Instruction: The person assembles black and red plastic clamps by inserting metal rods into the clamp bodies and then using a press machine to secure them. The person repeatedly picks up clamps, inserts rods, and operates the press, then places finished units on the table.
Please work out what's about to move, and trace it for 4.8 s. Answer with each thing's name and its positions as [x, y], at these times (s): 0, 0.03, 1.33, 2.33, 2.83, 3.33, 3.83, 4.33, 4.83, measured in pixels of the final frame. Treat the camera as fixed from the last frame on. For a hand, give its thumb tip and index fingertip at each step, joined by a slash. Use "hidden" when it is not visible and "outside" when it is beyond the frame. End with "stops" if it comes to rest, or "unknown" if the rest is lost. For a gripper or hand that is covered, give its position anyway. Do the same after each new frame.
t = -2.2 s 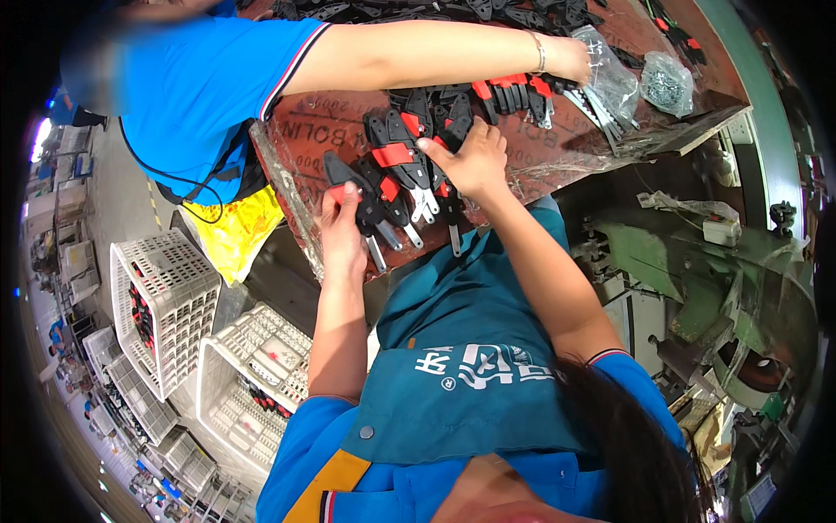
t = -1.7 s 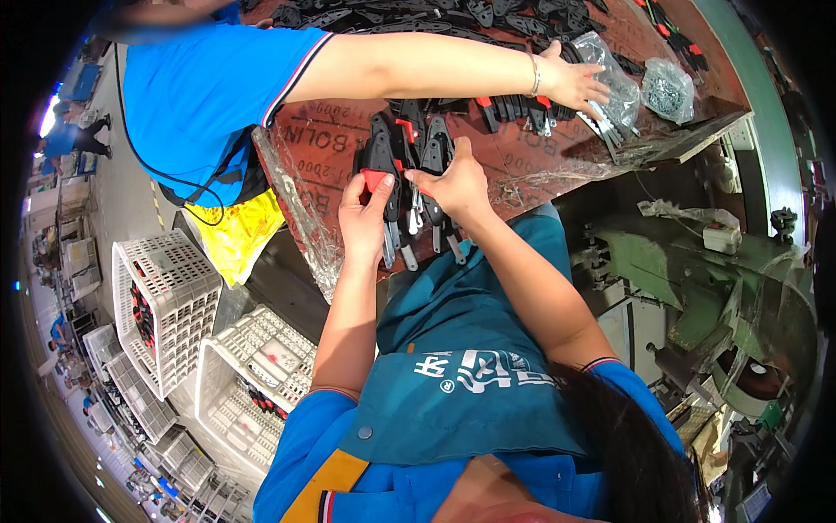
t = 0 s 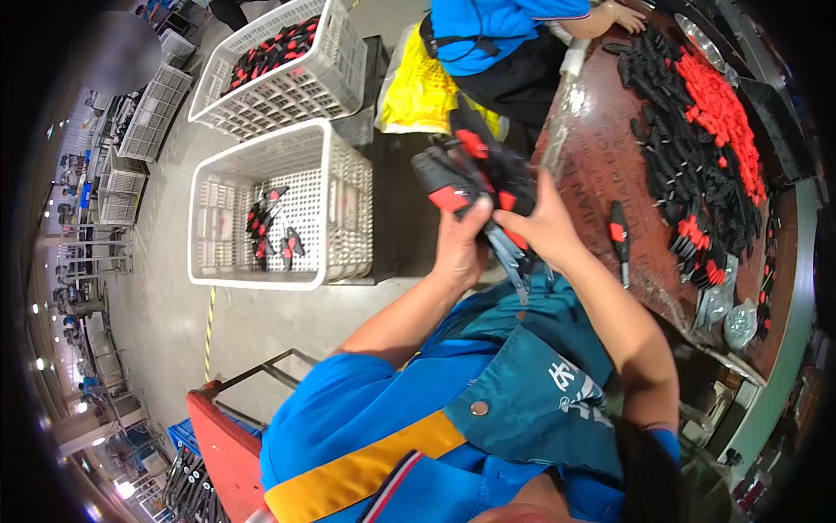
bunch of black and red clamps with metal rods: [481, 183] [443, 190] [328, 227] hidden hidden hidden hidden hidden hidden
black and red clamp with metal rod: [452, 194] [421, 203] hidden hidden hidden hidden hidden hidden hidden
black and red clamp with metal rod: [619, 237] [619, 237] [543, 187] hidden hidden hidden hidden hidden hidden
stack of black and red clamp bodies: [690, 238] [690, 238] [690, 238] [701, 229] [699, 227] [687, 288] [681, 354] [650, 410] [657, 435]
left hand: [491, 200]/[477, 176] [457, 204]/[449, 182] [520, 195]/[528, 170] [645, 233]/[647, 220] [645, 235]/[647, 226] [673, 295]/[675, 270] [654, 354]/[672, 331] [621, 385]/[620, 418] [644, 418]/[644, 415]
right hand: [496, 215]/[518, 173] [465, 217]/[487, 173] [599, 350]/[595, 345] [665, 230]/[708, 238] [672, 223]/[706, 232] [659, 301]/[694, 283] [637, 375]/[700, 339] [653, 418]/[647, 378] [634, 430]/[672, 442]

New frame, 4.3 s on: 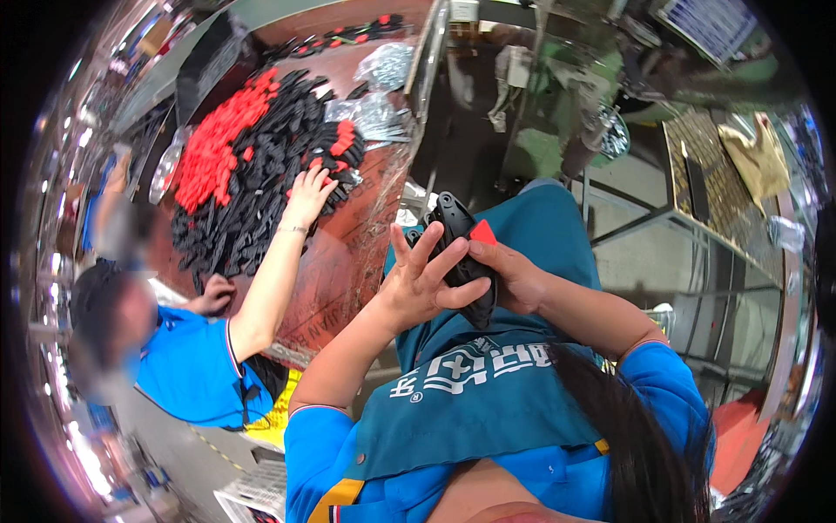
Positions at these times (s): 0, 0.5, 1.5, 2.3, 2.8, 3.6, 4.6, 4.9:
stack of black and red clamp bodies: [460, 255] [495, 206] [510, 241] [511, 250] [501, 254] [498, 232] [497, 209] [495, 190]
black and red clamp body: hidden hidden hidden [513, 246] [505, 254] [611, 156] [591, 130] [591, 127]
left hand: [456, 276]/[483, 281] [497, 213]/[504, 194] [480, 250]/[510, 233] [481, 229]/[503, 233] [476, 235]/[505, 240] [467, 206]/[504, 200] [462, 179]/[507, 173] [464, 164]/[503, 159]
right hand: [476, 234]/[441, 244] [510, 227]/[510, 170] [510, 250]/[530, 196] [509, 251]/[523, 213] [504, 260]/[523, 215] [606, 182]/[633, 143] [588, 153]/[601, 113] [587, 147]/[603, 116]

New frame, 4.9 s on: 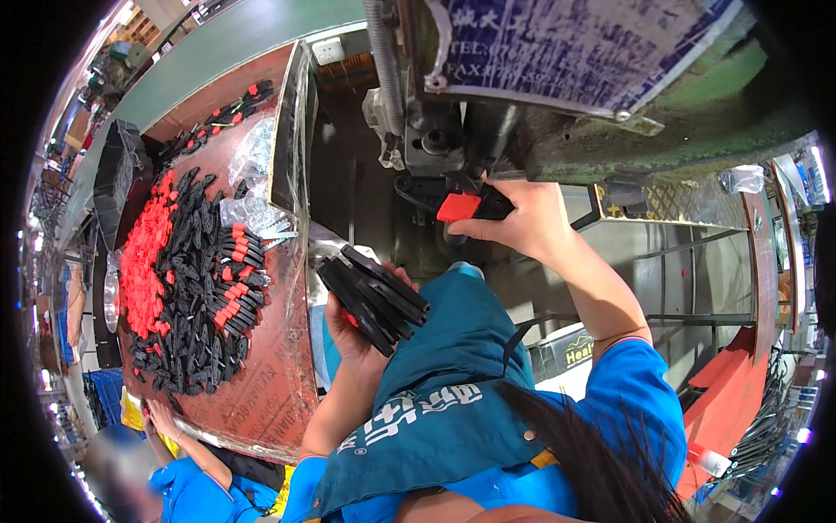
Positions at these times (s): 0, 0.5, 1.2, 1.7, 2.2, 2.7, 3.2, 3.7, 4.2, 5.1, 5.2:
stack of black and red clamp bodies: [372, 299] [397, 298] [392, 280] [407, 288] [402, 290] [396, 299] [397, 293] [403, 279] [388, 280] [402, 290] [400, 296]
black and red clamp body: [456, 200] [454, 240] hidden hidden hidden hidden hidden hidden hidden hidden hidden
black and red clamp body: hidden hidden [400, 296] [470, 200] [459, 182] [455, 198] [461, 182] hidden hidden hidden hidden
black and red clamp body: hidden hidden hidden [391, 301] [387, 302] [379, 311] [385, 304] [392, 296] [394, 295] [454, 195] [455, 199]
left hand: [325, 298]/[371, 262] [344, 300]/[397, 250] [371, 292]/[402, 263] [357, 283]/[379, 253] [357, 288]/[372, 253] [348, 290]/[375, 258] [337, 283]/[396, 234] [348, 276]/[385, 247] [340, 297]/[387, 263] [351, 282]/[376, 255] [348, 286]/[375, 258]
right hand: [455, 229]/[470, 178] [465, 273]/[478, 216] [421, 325]/[410, 264] [472, 232]/[490, 183] [461, 213]/[483, 179] [464, 226]/[475, 180] [466, 222]/[486, 175] [459, 325]/[448, 234] [410, 320]/[411, 270] [455, 226]/[472, 183] [455, 227]/[473, 186]

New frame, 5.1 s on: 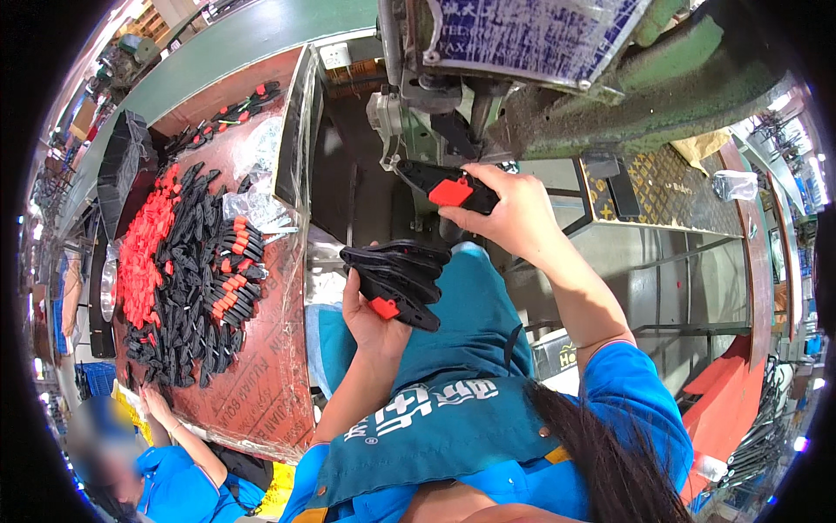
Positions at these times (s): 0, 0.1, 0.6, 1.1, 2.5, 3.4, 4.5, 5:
stack of black and red clamp bodies: [397, 280] [395, 286] [387, 295] [389, 269] [379, 291] [382, 265] [400, 273] [380, 286]
black and red clamp body: [391, 302] [387, 307] [371, 319] [393, 286] [452, 180] hidden hidden hidden
black and red clamp body: hidden hidden hidden hidden [364, 306] [391, 283] [446, 188] [449, 187]
black and red clamp body: hidden hidden hidden hidden hidden hidden [381, 283] [361, 297]
left hand: [348, 271]/[373, 245] [345, 274]/[372, 248] [331, 274]/[385, 240] [348, 266]/[386, 243] [326, 276]/[366, 249] [333, 282]/[390, 251] [347, 263]/[375, 242] [327, 274]/[361, 247]
right hand: [450, 216]/[466, 177] [449, 216]/[467, 179] [449, 231]/[461, 174] [416, 332]/[412, 238] [447, 209]/[477, 177] [409, 311]/[414, 255] [449, 212]/[474, 185] [444, 215]/[474, 183]

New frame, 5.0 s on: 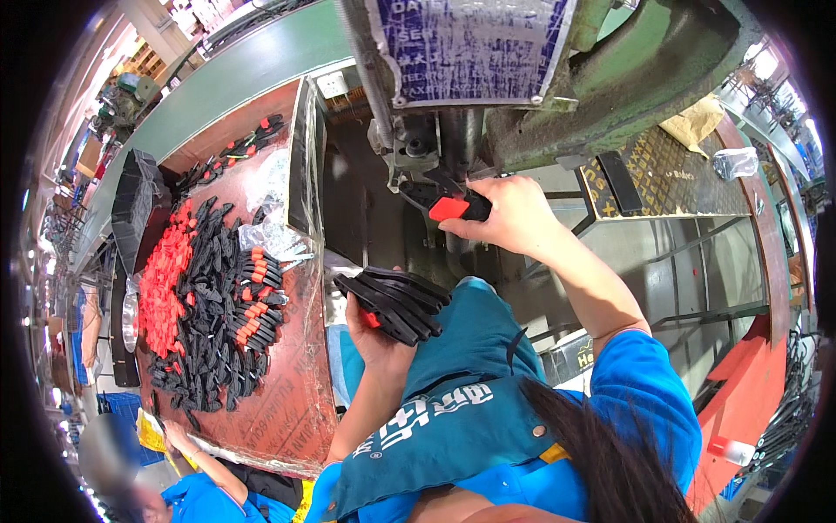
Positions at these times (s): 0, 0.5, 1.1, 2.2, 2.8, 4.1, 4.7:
stack of black and red clamp bodies: [393, 302] [415, 299] [378, 294] [399, 292] [395, 319] [331, 368] [282, 446]
black and red clamp body: [448, 203] [439, 272] hidden hidden hidden hidden hidden
black and red clamp body: [376, 314] [397, 311] [387, 301] [447, 203] [450, 254] hidden hidden
left hand: [343, 294]/[372, 267] [363, 286]/[406, 252] [348, 301]/[385, 272] [348, 293]/[375, 265] [349, 305]/[388, 262] [374, 378]/[316, 344] [283, 432]/[276, 453]
right hand: [445, 230]/[471, 197] [471, 290]/[448, 242] [400, 329]/[402, 274] [451, 226]/[482, 203] [461, 281]/[472, 237] [379, 390]/[329, 335] [378, 314]/[371, 302]

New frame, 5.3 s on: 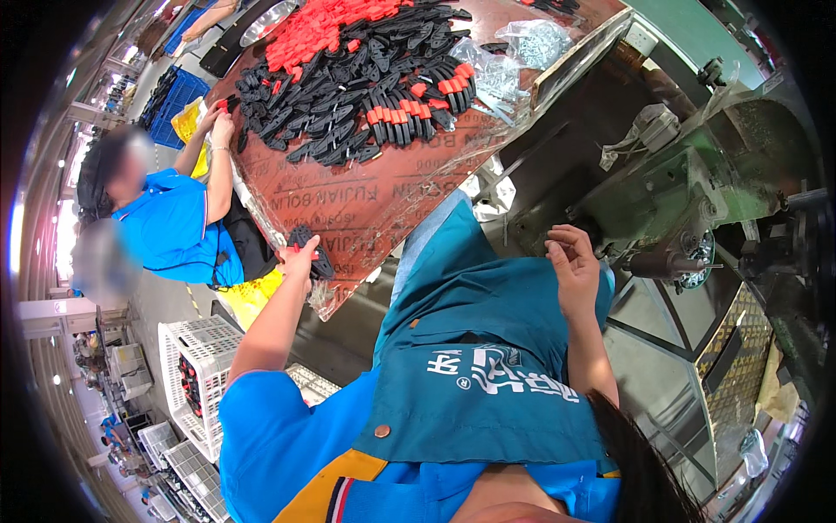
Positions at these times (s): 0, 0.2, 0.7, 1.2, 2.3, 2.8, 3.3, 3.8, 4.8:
stack of black and red clamp bodies: [308, 251] [308, 250] [328, 249] stops
stack of black and red clamp bodies: [389, 122] [389, 122] [386, 125] [378, 128] [479, 295] [565, 275] [541, 260] [547, 249] [560, 248]
black and red clamp body: hidden hidden hidden hidden hidden hidden hidden [542, 261] [694, 245]
left hand: [319, 238]/[282, 244] [318, 239]/[278, 248] [397, 124]/[353, 100] [388, 124]/[352, 100] [492, 288]/[516, 277] [525, 274]/[554, 224] [541, 239]/[547, 237] [534, 227]/[558, 242] [526, 221]/[557, 220]
right hand: [553, 244]/[550, 236] [557, 241]/[554, 233] [572, 251]/[571, 243] [590, 269]/[589, 261] [518, 291]/[499, 273] [594, 292]/[537, 268] [535, 269]/[563, 249] [527, 289]/[575, 249] [677, 260]/[713, 262]

